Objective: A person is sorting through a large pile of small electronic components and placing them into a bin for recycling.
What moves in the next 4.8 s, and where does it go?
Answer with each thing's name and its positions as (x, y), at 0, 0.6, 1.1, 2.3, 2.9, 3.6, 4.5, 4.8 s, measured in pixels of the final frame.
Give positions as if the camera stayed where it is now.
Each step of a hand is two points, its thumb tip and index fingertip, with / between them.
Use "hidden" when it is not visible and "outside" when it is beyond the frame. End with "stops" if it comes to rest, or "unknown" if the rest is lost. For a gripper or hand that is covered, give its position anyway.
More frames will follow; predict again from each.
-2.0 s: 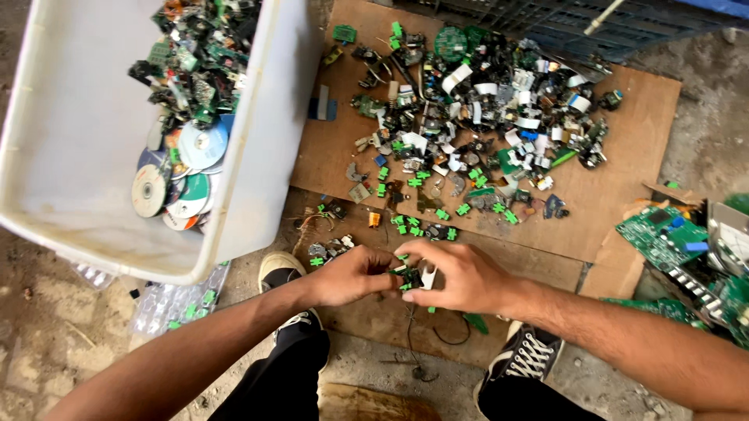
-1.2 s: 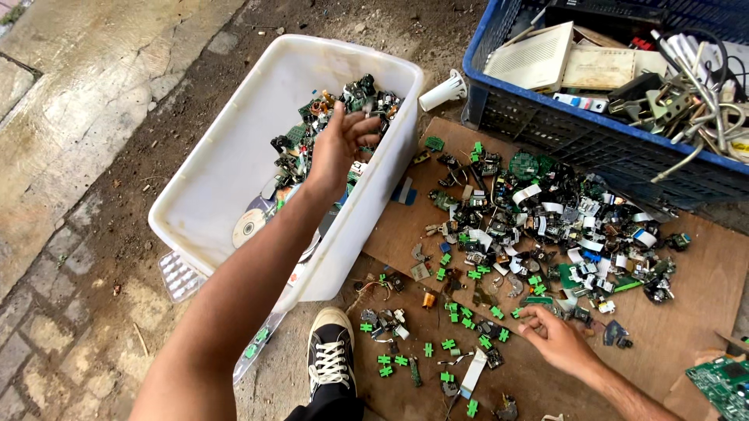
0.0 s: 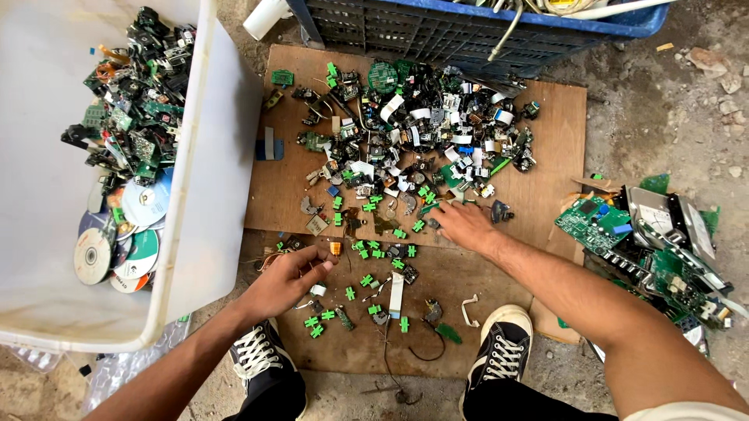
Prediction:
small grey metal component: hidden (409, 239) (359, 278) (288, 219) hidden hidden hidden hidden
small grey metal component: hidden hidden hidden hidden hidden (430, 219) (355, 282) (294, 239)
left hand: (328, 267)/(335, 268) (333, 274)/(338, 275) (367, 292)/(366, 274) (298, 237)/(302, 237) (330, 282)/(335, 281) (330, 290)/(336, 288) (349, 287)/(336, 304) (288, 240)/(284, 266)
right hand: (437, 234)/(434, 216) (413, 232)/(411, 251) (372, 270)/(379, 297) (423, 246)/(425, 241) (448, 220)/(445, 207) (441, 228)/(442, 225) (382, 267)/(370, 272) (400, 285)/(395, 282)

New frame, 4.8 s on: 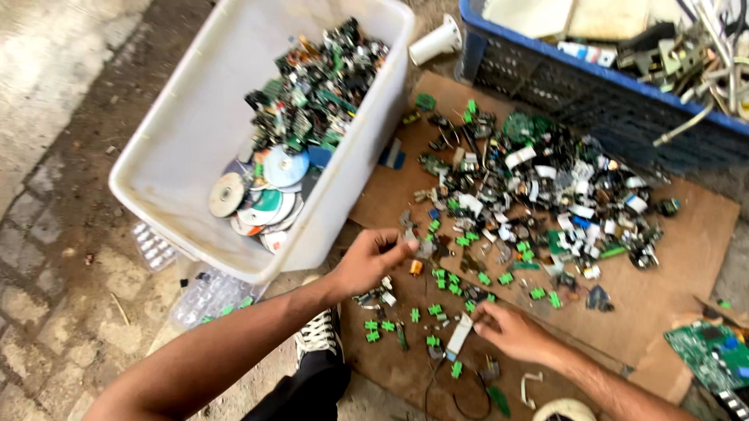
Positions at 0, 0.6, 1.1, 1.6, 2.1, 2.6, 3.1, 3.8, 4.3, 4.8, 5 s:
small orange transformer: (415, 267) (415, 267) (415, 267) (415, 267) (415, 274) (415, 283) (393, 196) hidden hidden hidden hidden
small black component with white edge: (383, 250) (383, 250) (383, 250) (383, 250) (383, 250) (383, 250) hidden hidden (421, 273) (396, 159) (361, 86)
left hand: (418, 245)/(403, 266) (338, 44)/(358, 71) (404, 243)/(409, 237) (394, 278)/(396, 275) (377, 275)/(378, 270) (375, 272)/(378, 256) (377, 266)/(394, 252) (382, 285)/(387, 261) (418, 277)/(419, 276) (391, 166)/(396, 177) (351, 83)/(364, 98)
right hand: (479, 328)/(473, 323) (489, 325)/(487, 324) (496, 335)/(493, 328) (477, 318)/(479, 317) (422, 275)/(418, 267) (403, 294)/(403, 282) (373, 205)/(375, 200) (432, 183)/(432, 173) (488, 323)/(480, 319) (496, 326)/(486, 322) (495, 325)/(485, 321)

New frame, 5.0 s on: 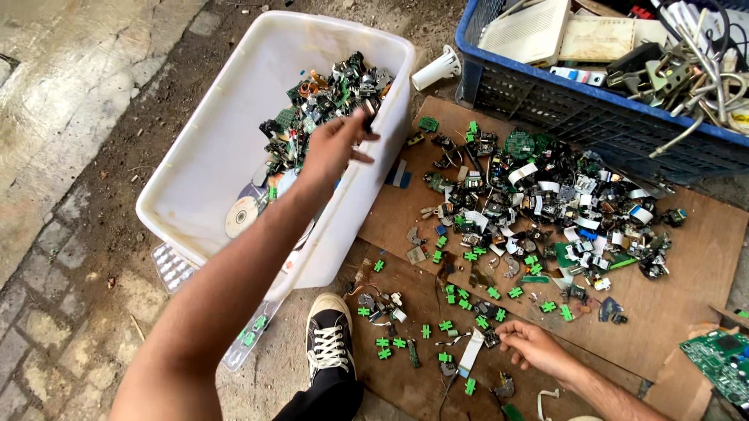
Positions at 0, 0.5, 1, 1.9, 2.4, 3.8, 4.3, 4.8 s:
small optical drive component: hidden hidden hidden (493, 221) (486, 215) (429, 267) hidden hidden
left hand: (359, 111)/(371, 124) (428, 228)/(427, 229) (442, 352)/(432, 351) (437, 354)/(432, 352) (441, 356)/(432, 351) (439, 275)/(437, 281) (336, 88)/(354, 100) (414, 289)/(404, 295)
right hand: (507, 339)/(497, 335) (507, 339)/(497, 335) (508, 316)/(503, 319) (493, 238)/(490, 237) (477, 243)/(480, 223) (501, 316)/(480, 311) (508, 318)/(491, 313) (495, 281)/(494, 286)

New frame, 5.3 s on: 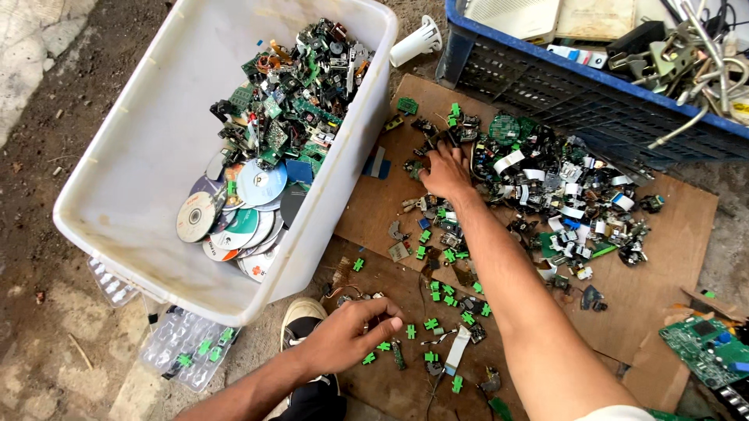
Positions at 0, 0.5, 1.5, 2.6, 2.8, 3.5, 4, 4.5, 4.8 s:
pale yellow ribbon strip: hidden hidden hidden (482, 367) (513, 316) hidden hidden hidden hidden
left hand: (402, 321)/(400, 328) (414, 331)/(410, 338) (420, 330)/(417, 334) (488, 367)/(485, 366) (477, 348)/(471, 366) (456, 342)/(452, 355) (447, 348)/(444, 359) (423, 334)/(422, 342) (430, 333)/(429, 342)
right hand: (420, 170)/(429, 154) (427, 195)/(429, 184) (412, 229)/(417, 217) (495, 364)/(486, 364) (535, 318)/(523, 322) (613, 204)/(612, 186) (513, 244)/(498, 216) (466, 198)/(476, 178) (462, 217)/(465, 216)

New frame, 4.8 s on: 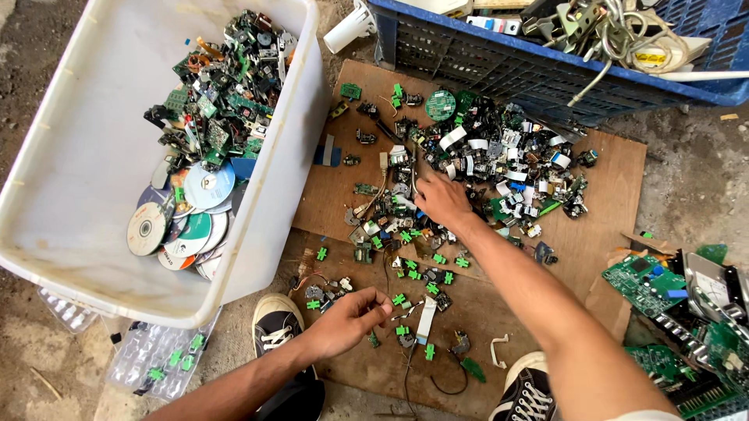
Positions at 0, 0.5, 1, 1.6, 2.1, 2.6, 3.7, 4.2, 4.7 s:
bent grey cable piece: (413, 171) (425, 295) (459, 261) outside (494, 26) stops
black plastic strip: (385, 129) (385, 129) (385, 129) (385, 129) (385, 129) (385, 129) (376, 162) (404, 254) (461, 326)
left hand: (390, 307)/(391, 317) (409, 311)/(396, 281) (418, 307)/(388, 324) (546, 34)/(528, 52) (386, 305)/(387, 313) (372, 336)/(369, 347) (371, 338)/(364, 343) (379, 294)/(364, 256) (419, 306)/(393, 338)
right hand: (416, 195)/(419, 194) (442, 289)/(444, 305) (515, 260)/(471, 275) (494, 272)/(472, 290) (479, 290)/(464, 300) (424, 176)/(418, 182) (385, 172)/(388, 165) (433, 252)/(435, 277) (471, 322)/(468, 338)

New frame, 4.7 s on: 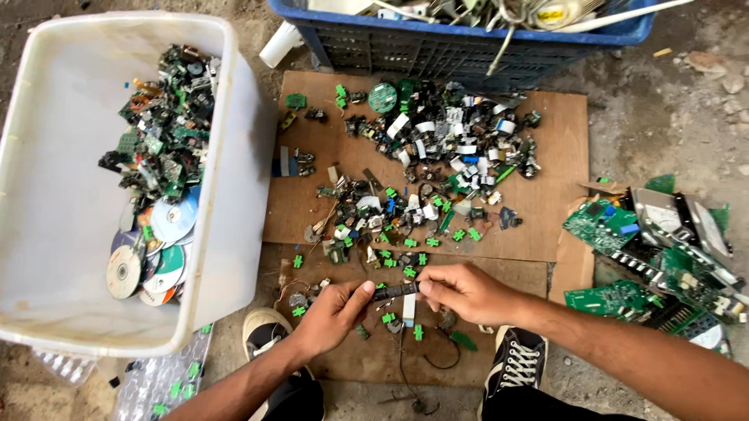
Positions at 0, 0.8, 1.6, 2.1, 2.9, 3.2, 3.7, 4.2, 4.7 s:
round green circuit board: (383, 97) (383, 97) (383, 97) (374, 100) (378, 207) (438, 306) (597, 314) (692, 322) (690, 325)
left hand: (373, 284)/(356, 318) (388, 283)/(392, 295) (377, 312)/(369, 327) (322, 335)/(319, 347) (353, 306)/(353, 296) (422, 311)/(413, 321) (378, 320)/(384, 328) (372, 326)/(378, 332) (394, 332)/(400, 339)
right hand: (421, 288)/(423, 303) (530, 73)/(514, 59) (441, 203)/(439, 208) (379, 110)/(377, 90) (393, 207)/(389, 187) (450, 306)/(439, 280) (592, 332)/(588, 320) (671, 335)/(698, 340) (671, 334)/(705, 349)

